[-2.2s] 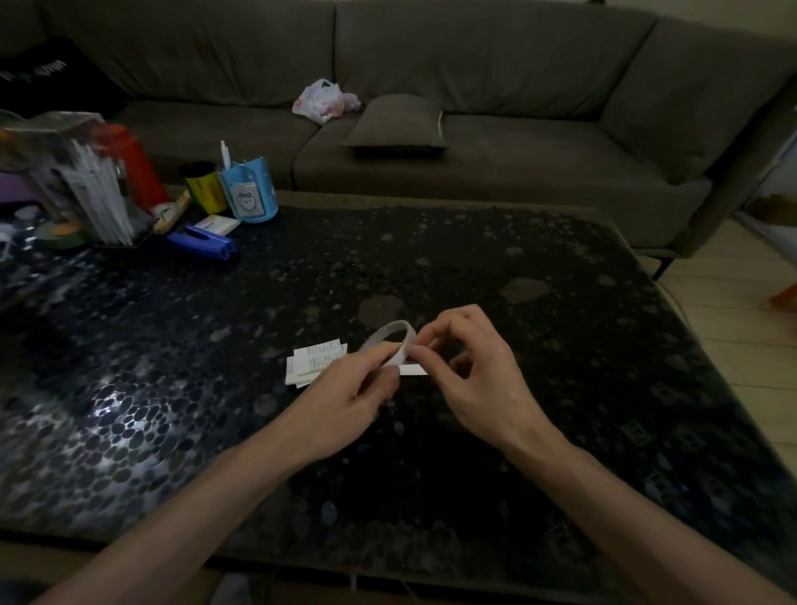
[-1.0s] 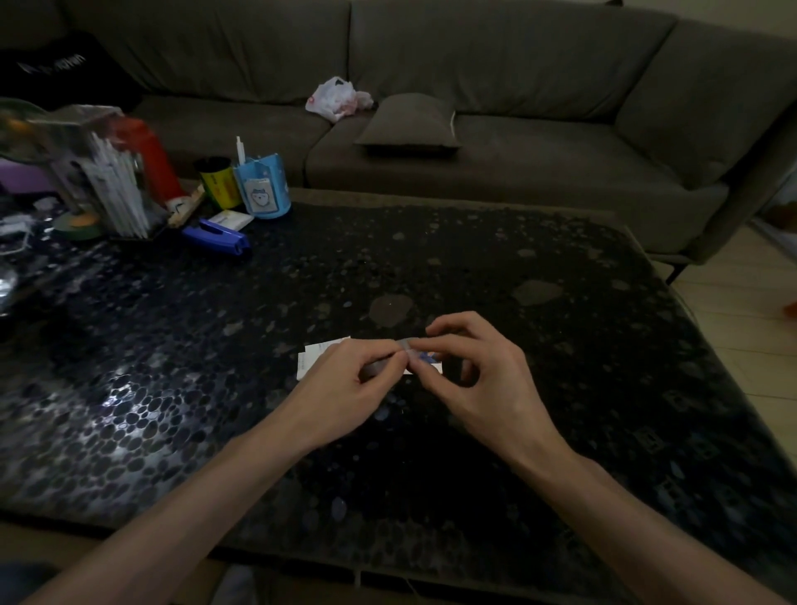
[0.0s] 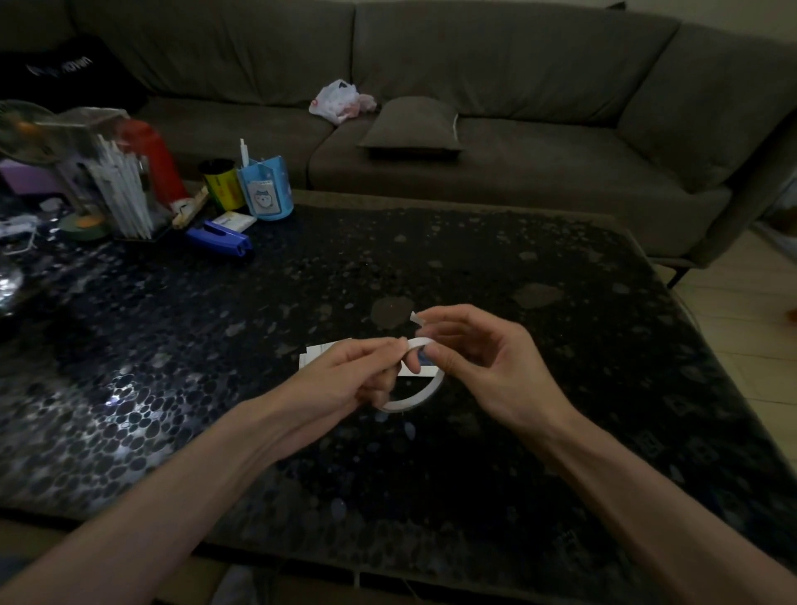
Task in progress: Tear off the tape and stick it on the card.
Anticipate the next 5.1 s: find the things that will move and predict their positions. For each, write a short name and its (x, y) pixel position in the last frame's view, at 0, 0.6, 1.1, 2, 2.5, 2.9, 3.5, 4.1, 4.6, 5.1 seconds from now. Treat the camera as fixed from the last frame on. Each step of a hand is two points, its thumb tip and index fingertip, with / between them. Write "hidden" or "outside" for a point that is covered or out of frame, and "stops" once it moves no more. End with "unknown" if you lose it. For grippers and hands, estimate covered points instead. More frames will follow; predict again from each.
white tape roll: (410, 374) (411, 375) (388, 353) (359, 360) (340, 340) (319, 338) (331, 347) (346, 346) (344, 343) (349, 348)
small piece of tape: (415, 317) (424, 312) (428, 321) (425, 327) (423, 332) (411, 329) (418, 328) (437, 325) (442, 323) (447, 312)
left hand: (406, 339)/(419, 370) (404, 332)/(422, 346) (394, 319)/(419, 310) (435, 374)/(368, 259) (415, 335)/(415, 325) (401, 329)/(401, 327) (402, 328)/(412, 330) (416, 350)/(436, 328) (418, 348)/(436, 324) (426, 352)/(443, 316)
right hand: (426, 350)/(418, 319) (427, 337)/(423, 314) (437, 335)/(424, 325) (437, 341)/(423, 331) (431, 347)/(416, 334) (419, 349)/(407, 321) (439, 319)/(438, 306) (441, 335)/(439, 319) (451, 332)/(443, 319) (452, 324)/(448, 317)

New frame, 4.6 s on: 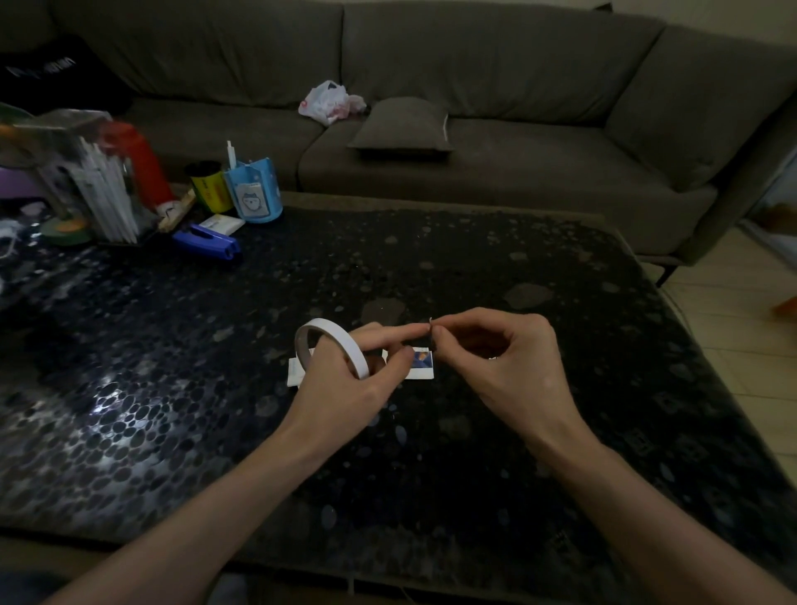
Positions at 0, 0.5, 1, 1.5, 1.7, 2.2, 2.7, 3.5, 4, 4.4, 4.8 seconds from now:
white tape roll: (331, 348) (336, 352) (339, 352) (309, 345) stops
small piece of tape: (431, 326) (435, 315) (438, 310) (405, 323) stops
left hand: (406, 352)/(424, 327) (414, 355)/(431, 319) (418, 353)/(433, 310) (395, 326)/(399, 326) (394, 331)/(398, 328) (391, 329)/(395, 325) (395, 331)/(397, 324) (398, 333)/(400, 323) (397, 330)/(400, 322) (397, 329)/(399, 324) (394, 327)/(399, 329)
right hand: (440, 335)/(431, 322) (441, 326)/(437, 320) (443, 323)/(437, 314) (421, 336)/(416, 337) (417, 333)/(410, 335) (422, 326)/(414, 331) (422, 327)/(414, 331) (421, 328)/(413, 333) (415, 342)/(412, 333) (418, 340)/(415, 328) (423, 335)/(419, 325)

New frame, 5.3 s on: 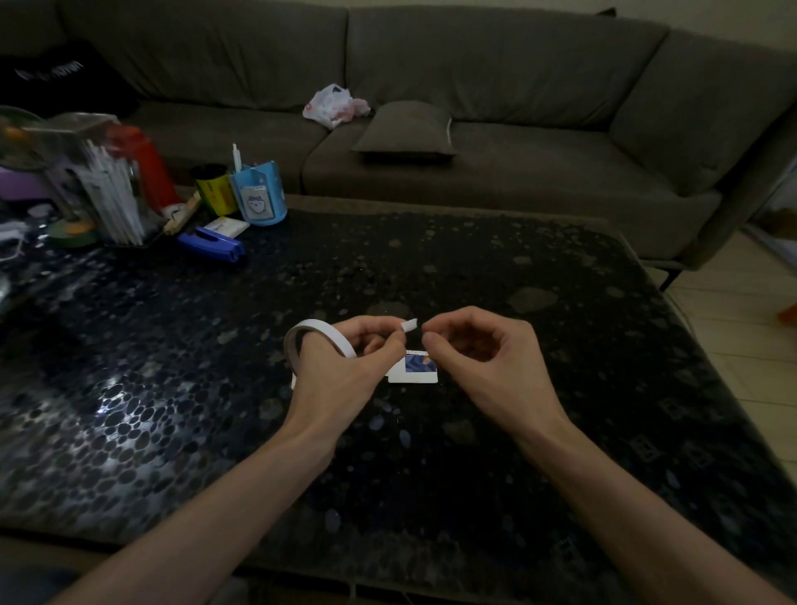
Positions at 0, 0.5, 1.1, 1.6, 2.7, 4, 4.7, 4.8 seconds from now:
white tape roll: (319, 344) (324, 346) (334, 348) stops
small piece of tape: (408, 324) (415, 327) (430, 324) (435, 317) (436, 316) (442, 320) (440, 313) (441, 313)
left hand: (401, 336)/(406, 329) (404, 342)/(414, 329) (411, 348)/(428, 326) (415, 351)/(427, 318) (416, 352)/(426, 318) (420, 354)/(435, 324) (420, 348)/(432, 316) (421, 349)/(433, 315)
right hand: (426, 338)/(424, 328) (428, 340)/(427, 329) (433, 335)/(431, 327) (436, 330)/(432, 322) (439, 332)/(437, 318) (438, 335)/(441, 326) (439, 330)/(439, 319) (441, 330)/(441, 317)

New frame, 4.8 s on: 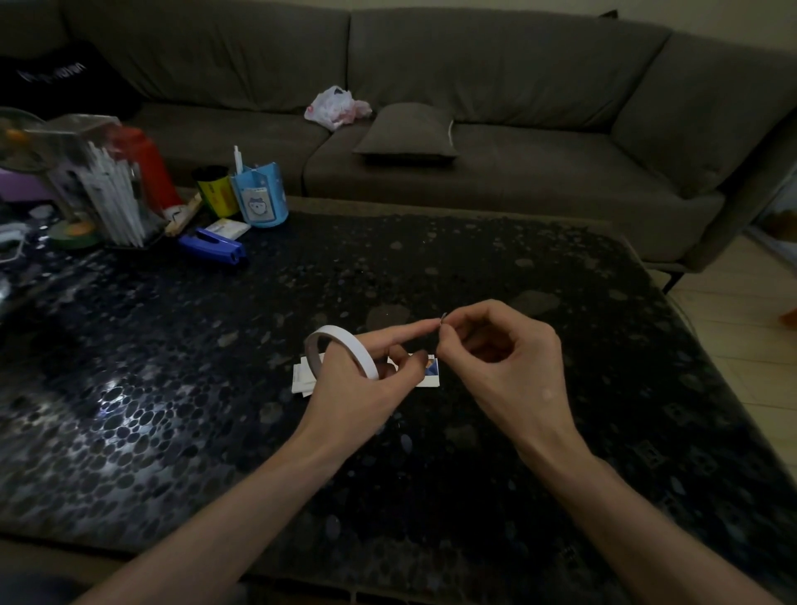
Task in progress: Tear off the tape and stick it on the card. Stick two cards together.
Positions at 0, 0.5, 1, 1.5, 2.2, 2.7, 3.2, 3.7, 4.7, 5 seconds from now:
white tape roll: (340, 354) (341, 354) (342, 355) (336, 352) (336, 353) (352, 354) (331, 354) (315, 354) (299, 352) (288, 352)
small piece of tape: (443, 317) (445, 317) (444, 320) (437, 321) (436, 326) (444, 324) (423, 326) (408, 324) (391, 325) (380, 322)
white tape backing scrap: hidden hidden hidden hidden (447, 329) (502, 368) (508, 373) (504, 373) (519, 382) (519, 382)
left hand: (423, 354)/(435, 319) (421, 356)/(436, 318) (424, 355)/(440, 325) (415, 347)/(431, 323) (415, 345)/(427, 325) (427, 346)/(439, 326) (404, 346)/(418, 327) (390, 344)/(403, 327) (376, 341)/(386, 325) (367, 340)/(378, 324)
right hand: (444, 334)/(443, 321) (443, 334)/(443, 324) (443, 335)/(446, 329) (442, 328)/(450, 313) (455, 337)/(456, 328) (514, 368)/(506, 357) (508, 374)/(515, 363) (504, 367)/(513, 360) (409, 382)/(406, 358) (413, 390)/(414, 375)

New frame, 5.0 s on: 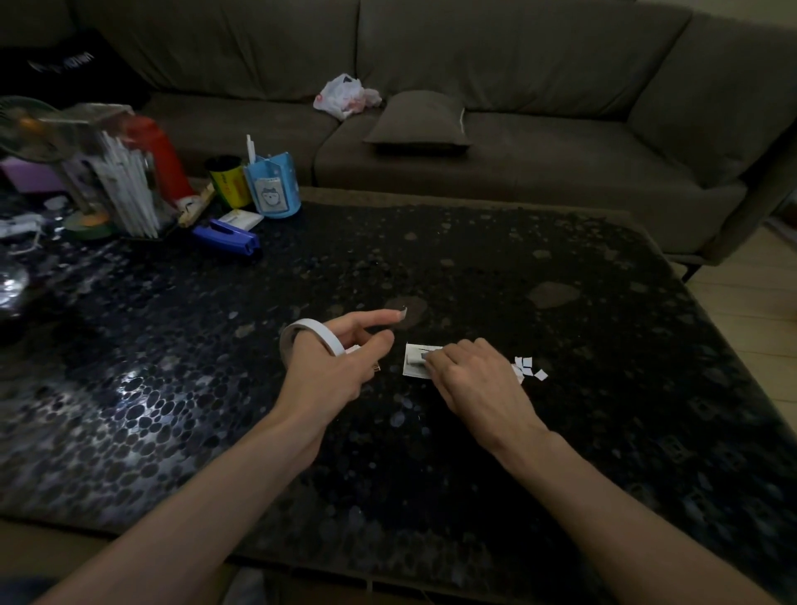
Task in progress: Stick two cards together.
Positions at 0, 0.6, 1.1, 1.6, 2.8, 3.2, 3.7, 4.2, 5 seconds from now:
white tape roll: (311, 343) (309, 345) (307, 345) (307, 348) (319, 350) (339, 359) (345, 362) (345, 364) (335, 377)
small piece of tape: (403, 313) (402, 315) (401, 314) (400, 319) (412, 324) (430, 350) (431, 353) (436, 356) (437, 368)
white card with blue picture: (427, 364) (432, 364) (427, 363) (422, 406) (422, 416) (433, 426) stops
left hand: (390, 331)/(401, 315) (388, 336)/(399, 318) (385, 334)/(397, 318) (384, 340)/(397, 322) (395, 343)/(410, 329) (411, 362)/(423, 356) (417, 370)/(430, 361) (417, 375)/(432, 361) (404, 398)/(396, 354)
right hand: (432, 382)/(433, 367) (441, 386)/(439, 363) (443, 386)/(441, 369) (435, 424)/(440, 415) (423, 430)/(424, 421) (438, 374)/(428, 345) (439, 362)/(430, 351) (441, 356)/(435, 357) (442, 366)/(438, 366)

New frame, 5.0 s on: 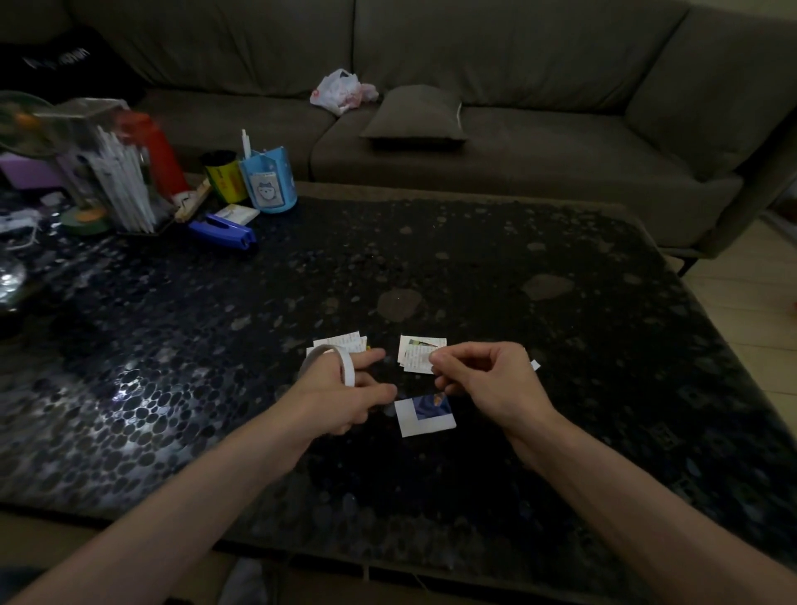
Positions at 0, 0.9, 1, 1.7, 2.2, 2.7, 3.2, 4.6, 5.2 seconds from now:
white tape roll: (329, 367) (332, 408) (332, 408) (338, 413) (341, 410) (348, 411) (348, 410) (345, 421) (350, 418)
small piece of tape: (430, 358) (422, 406) (421, 405) (421, 407) (421, 408) (422, 408) (422, 408) hidden hidden
left hand: (397, 387)/(389, 344) (381, 438)/(410, 415) (383, 440)/(411, 416) (390, 439)/(414, 418) (392, 437)/(418, 412) (396, 434)/(424, 405) (421, 455)/(422, 410) (411, 453)/(419, 398) (415, 451)/(427, 401)
right hand: (435, 356)/(430, 355) (433, 388)/(426, 412) (432, 392)/(425, 416) (434, 397)/(427, 414) stops

